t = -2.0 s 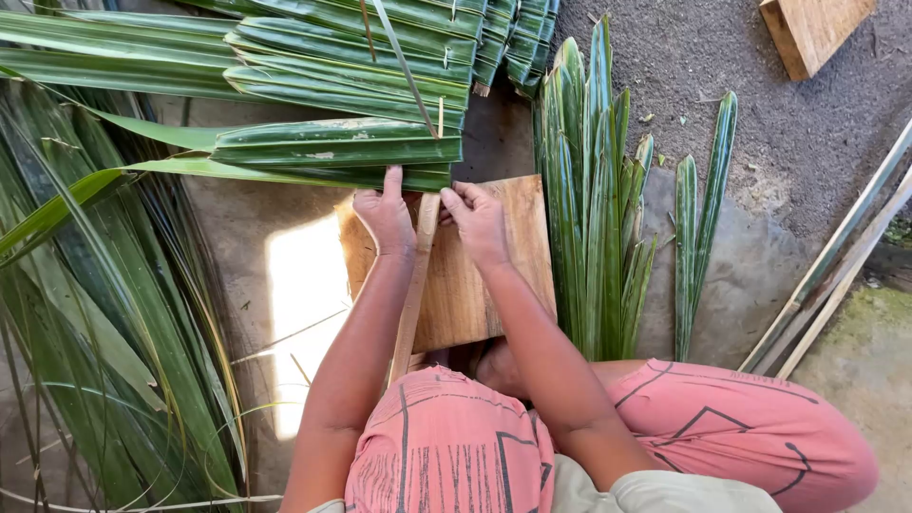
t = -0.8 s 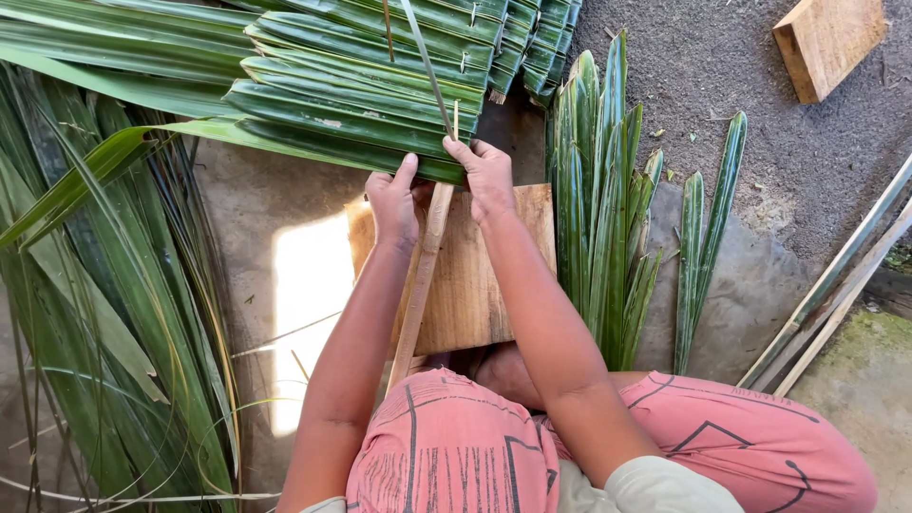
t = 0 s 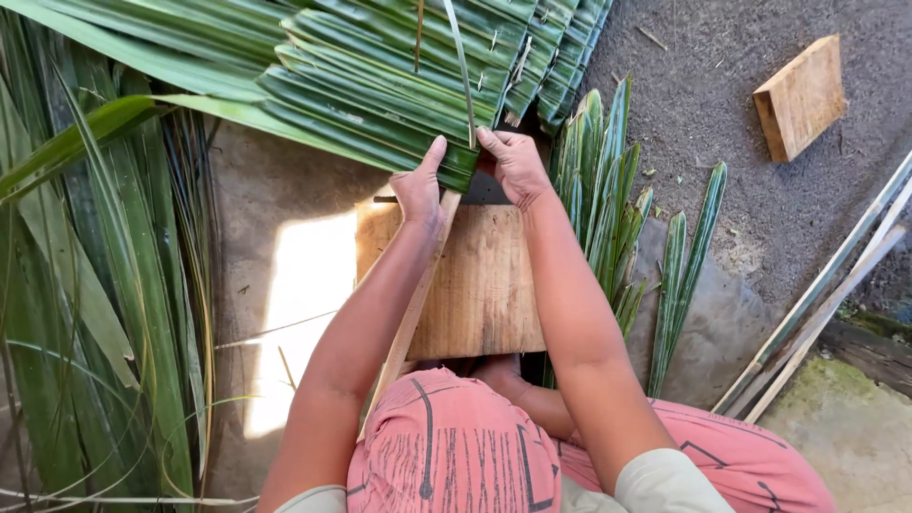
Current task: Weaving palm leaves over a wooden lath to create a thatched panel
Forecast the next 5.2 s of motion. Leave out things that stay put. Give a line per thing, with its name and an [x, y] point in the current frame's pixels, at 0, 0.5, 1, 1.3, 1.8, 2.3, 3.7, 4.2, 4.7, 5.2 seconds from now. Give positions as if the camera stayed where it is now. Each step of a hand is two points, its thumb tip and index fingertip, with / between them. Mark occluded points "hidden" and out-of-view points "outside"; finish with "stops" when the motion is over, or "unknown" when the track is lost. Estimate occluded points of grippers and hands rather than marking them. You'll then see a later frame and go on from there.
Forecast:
thin pale stitching strip: [463, 71] [463, 71] [463, 71] [463, 71] [527, 83] [496, 202] [450, 177] [444, 178] [443, 176] [382, 156]
green palm leaf with drooping tip: [349, 138] [346, 137] [346, 135] [346, 130] [337, 130] [341, 134] [347, 132] [348, 126] [348, 129] [347, 116]
left hand: [450, 134]/[431, 135] [441, 139]/[426, 141] [447, 124]/[429, 143] [436, 128]/[430, 138] [428, 129]/[425, 134] [437, 126]/[422, 144] [439, 128]/[434, 148] [437, 138]/[424, 160] [452, 134]/[445, 153] [449, 132]/[433, 145]
right hand: [471, 123]/[472, 134] [456, 133]/[461, 130] [446, 132]/[454, 140] [489, 62]/[490, 43] [428, 27]/[425, 21] [461, 119]/[462, 121] [453, 123]/[463, 124] [453, 147]/[456, 145] [487, 139]/[481, 147] [462, 128]/[475, 104]

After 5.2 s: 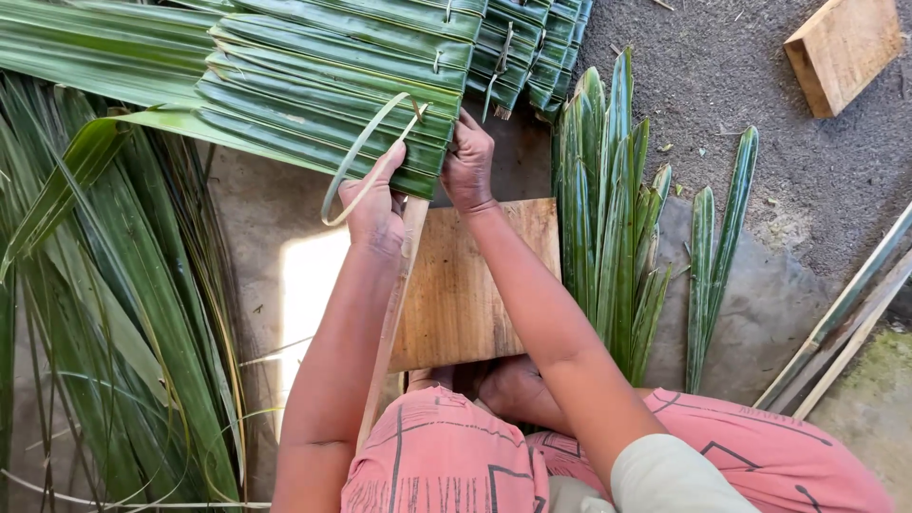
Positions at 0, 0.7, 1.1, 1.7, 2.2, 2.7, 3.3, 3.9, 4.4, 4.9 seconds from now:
thin pale stitching strip: [342, 178] [389, 169] [395, 172] [404, 172] [421, 172] [409, 192] [317, 292] [391, 161] [366, 178] [335, 124]
thatched palm panel on wooden lath: [342, 83] [340, 86] [344, 86] [339, 89] [348, 84] [356, 70] [324, 76] [321, 73] [336, 67] [340, 65]
green palm leaf with drooping tip: [292, 145] [293, 152] [293, 150] [289, 153] [299, 157] [311, 160] [283, 179] [273, 180] [282, 172] [292, 165]
left hand: [403, 145]/[392, 160] [403, 148]/[392, 161] [410, 151]/[395, 160] [410, 144]/[403, 174] [415, 143]/[406, 183] [415, 162]/[413, 180] [402, 172]/[393, 194] [372, 151]/[368, 178] [373, 155]/[376, 183] [377, 158]/[380, 177]
right hand: [421, 137]/[428, 110] [441, 152]/[435, 157] [435, 150]/[439, 154] [436, 155]/[438, 158] [445, 163]/[444, 165] [402, 187]/[400, 187] [397, 299]/[411, 310] [319, 145]/[309, 140] [311, 157]/[318, 156] [379, 131]/[361, 139]

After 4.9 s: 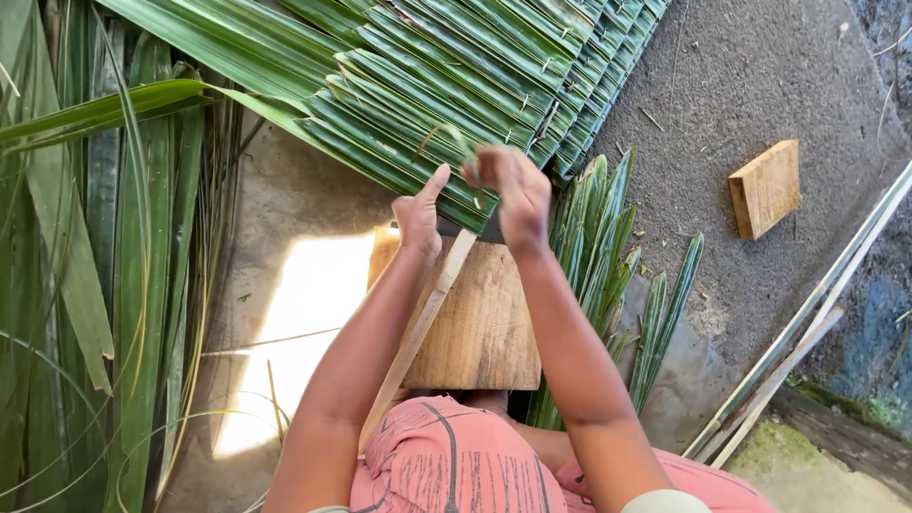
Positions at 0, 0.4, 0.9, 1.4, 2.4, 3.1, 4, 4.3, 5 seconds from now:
thin pale stitching strip: [456, 137] [492, 148] [478, 250] [489, 236] [542, 158] stops
thatched palm panel on wooden lath: [445, 93] [465, 93] [466, 102] [496, 92] [483, 118] stops
green palm leaf with drooping tip: [370, 160] [398, 164] [405, 158] [426, 175] [450, 145] [450, 145] [450, 145] [450, 145] hidden
long green palm leaf: hidden hidden hidden hidden hidden [600, 256] [495, 246] [483, 216] [480, 208]
left hand: [441, 177]/[433, 195] [475, 187]/[466, 201] [478, 187]/[460, 196] [482, 191]/[497, 219] [419, 202]/[432, 202] [449, 226]/[456, 218] [468, 218]/[460, 231] [426, 176]/[418, 187] [435, 163]/[424, 177]
right hand: [498, 153]/[475, 155] [486, 200]/[481, 230] [468, 266]/[468, 310] [546, 307]/[509, 260] [613, 306]/[622, 299] [595, 302]/[591, 298] [516, 259]/[522, 257] [507, 236]/[513, 232] [504, 227]/[510, 222]

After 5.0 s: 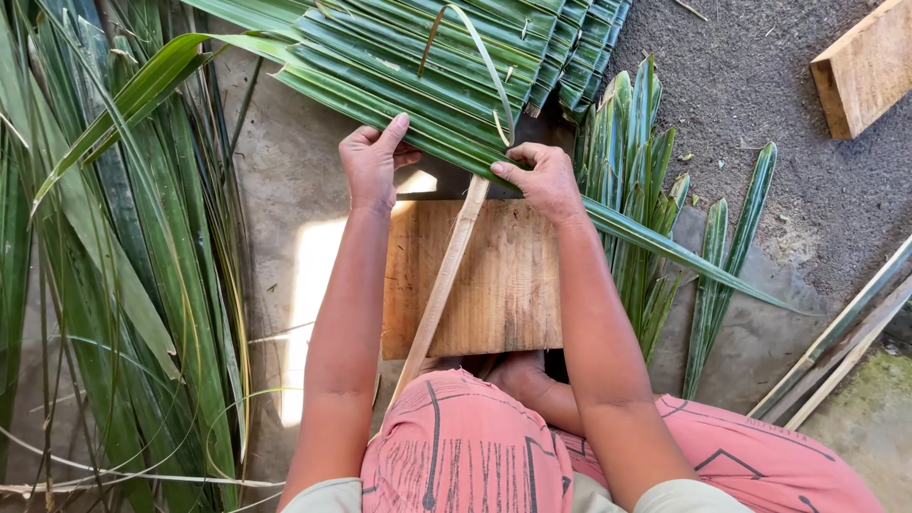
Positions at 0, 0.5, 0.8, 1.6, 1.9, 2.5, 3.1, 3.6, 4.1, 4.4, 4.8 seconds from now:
long green palm leaf: [463, 154] [461, 151] [456, 151] [470, 151] [471, 152] [481, 160] [478, 157] [473, 157] [462, 153] [441, 144] [373, 127]
left hand: [400, 114]/[395, 132] [170, 19]/outside [222, 74]/[248, 89] [470, 135]/[459, 156] [471, 138]/[458, 159] [469, 138]/[458, 161] [466, 141]/[453, 165] [460, 141]/[449, 164] [470, 158]/[464, 199] [347, 132]/[367, 130] [189, 94]/[212, 123]
right hand: [494, 169]/[502, 162] [492, 169]/[503, 158] [486, 168]/[498, 160] [488, 162]/[498, 156] [491, 163]/[500, 157] [507, 176]/[509, 168] [482, 168]/[504, 170] [477, 161]/[491, 167] [475, 153]/[477, 159] [478, 153]/[479, 157] [476, 154]/[478, 165]

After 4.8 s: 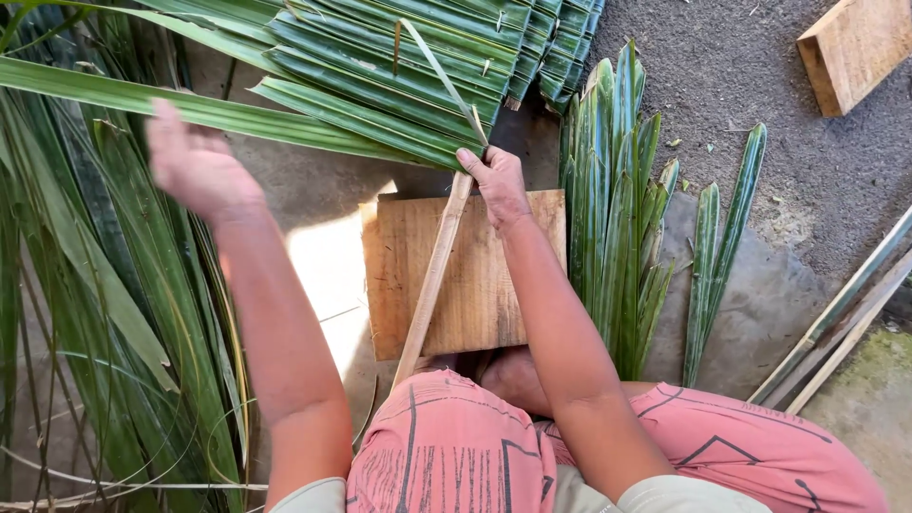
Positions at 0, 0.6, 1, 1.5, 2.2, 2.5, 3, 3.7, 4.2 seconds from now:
long green palm leaf: [356, 131] [338, 144] [341, 145] [352, 144] [345, 143] [338, 142] [342, 142] [343, 125] [343, 113]
left hand: [163, 109]/[188, 137] [422, 147]/[422, 159] [420, 148]/[422, 163] [422, 143]/[425, 160] [420, 147]/[423, 165] [415, 145]/[421, 166] [415, 148]/[419, 163] [425, 140]/[420, 149] [429, 127]/[425, 136]
right hand: [462, 153]/[465, 164] [465, 154]/[470, 153] [468, 173]/[476, 160] [473, 170]/[478, 160] [455, 134]/[470, 127] [464, 138]/[463, 128] [479, 160]/[481, 186] [476, 169]/[463, 181] [477, 159]/[462, 177]

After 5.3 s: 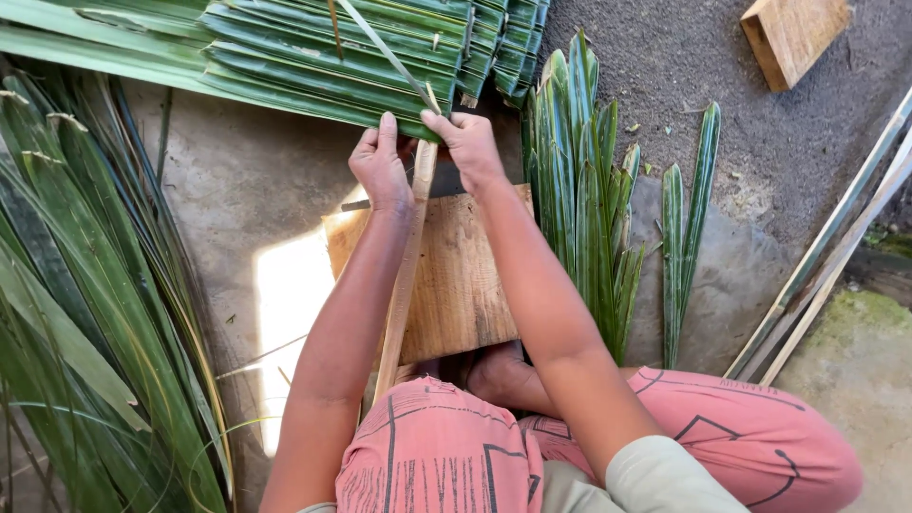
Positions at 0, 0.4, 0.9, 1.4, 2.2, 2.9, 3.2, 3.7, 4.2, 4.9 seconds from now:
thatched palm panel on wooden lath: [342, 50] [323, 40] [346, 64] [340, 71] stops
long green palm leaf: [299, 94] [266, 108] [302, 122] [298, 117] [298, 117] hidden hidden hidden hidden hidden
long green palm leaf: [697, 200] [697, 200] [697, 200] [697, 200] [569, 212] [394, 172] stops
left hand: [382, 118]/[389, 126] [391, 119]/[385, 131] [386, 119]/[383, 129] [347, 133]/[357, 134] [363, 225]/[361, 231] [325, 149]/[322, 170] [334, 144]/[331, 165] [340, 146]/[336, 166] [397, 155]/[391, 170] [395, 155]/[390, 172]
right hand: [428, 114]/[428, 121] [420, 133]/[420, 139] [655, 209]/[663, 213] [679, 231]/[702, 218] [608, 243]/[603, 232] [429, 183]/[437, 174] [428, 180]/[436, 171] [427, 181]/[437, 172] [428, 179]/[435, 171] [432, 175]/[441, 160]

